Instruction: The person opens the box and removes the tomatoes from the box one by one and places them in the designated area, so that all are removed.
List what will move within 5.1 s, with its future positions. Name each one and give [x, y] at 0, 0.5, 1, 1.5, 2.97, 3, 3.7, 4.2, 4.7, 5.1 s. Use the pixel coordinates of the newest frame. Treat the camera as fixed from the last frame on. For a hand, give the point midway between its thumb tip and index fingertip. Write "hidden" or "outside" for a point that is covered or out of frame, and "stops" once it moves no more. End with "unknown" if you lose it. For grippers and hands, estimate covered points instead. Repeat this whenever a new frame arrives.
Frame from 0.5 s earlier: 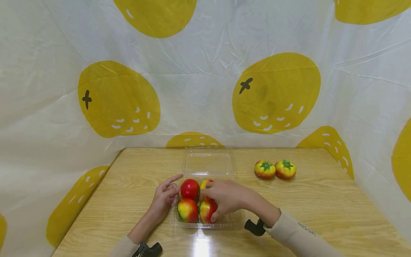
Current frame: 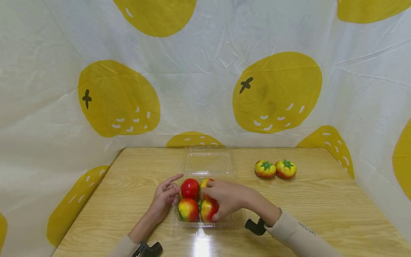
red-yellow tomato with green stem: [210, 211] [209, 210] [209, 209] [210, 206] [221, 192] [221, 192] [230, 186] [233, 183] [236, 177] [238, 174]
right hand: [213, 213] [213, 211] [212, 210] [213, 207] [228, 192] [228, 192] [237, 187] [240, 185] [241, 178] [243, 176]

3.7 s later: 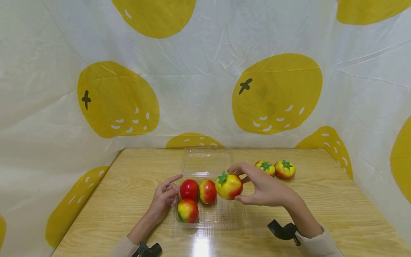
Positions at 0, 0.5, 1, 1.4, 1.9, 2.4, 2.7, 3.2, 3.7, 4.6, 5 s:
red-yellow tomato with green stem: [229, 186] [232, 184] [236, 178] [237, 175] [239, 171] [241, 170] [243, 169] [251, 164] [259, 161] [272, 155] [283, 153]
right hand: [236, 188] [240, 185] [241, 179] [243, 176] [245, 174] [245, 172] [247, 171] [255, 166] [264, 162] [277, 155] [285, 153]

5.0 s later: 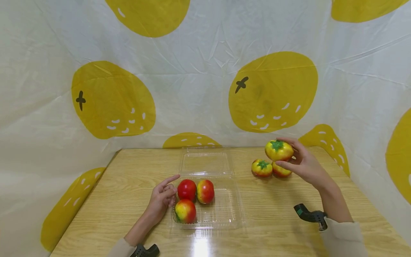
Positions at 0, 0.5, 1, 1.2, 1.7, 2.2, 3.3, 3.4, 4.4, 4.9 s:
red-yellow tomato with green stem: [279, 151] [289, 150] [295, 149] [298, 149] [303, 149] [307, 150] [309, 158] [308, 158] [305, 163] [304, 165]
right hand: [282, 152] [292, 150] [299, 148] [302, 148] [309, 150] [312, 149] [315, 157] [314, 157] [311, 161] [312, 164]

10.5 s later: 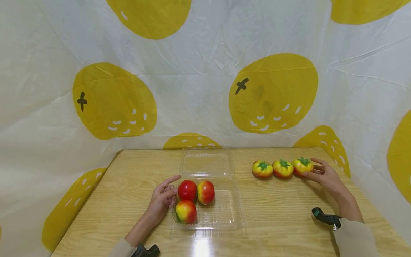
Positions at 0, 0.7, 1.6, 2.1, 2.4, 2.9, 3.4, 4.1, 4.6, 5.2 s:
right hand: [314, 167] [315, 155] [297, 151] [285, 152] [280, 152] [269, 155] [256, 160] [227, 169] [213, 175] [205, 183]

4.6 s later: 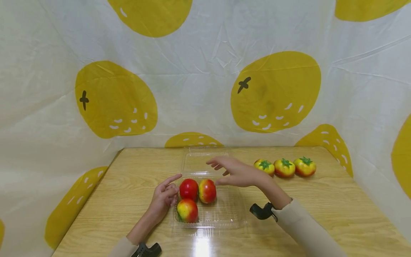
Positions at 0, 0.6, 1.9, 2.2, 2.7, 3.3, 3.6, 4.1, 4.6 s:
red-yellow tomato with green stem: [207, 191] [207, 191] [209, 197] [209, 198] [209, 195] [210, 190] [212, 188] [217, 183] [225, 180]
right hand: [215, 174] [207, 182] [211, 196] [212, 200] [212, 198] [211, 192] [212, 189] [218, 186] [227, 183]

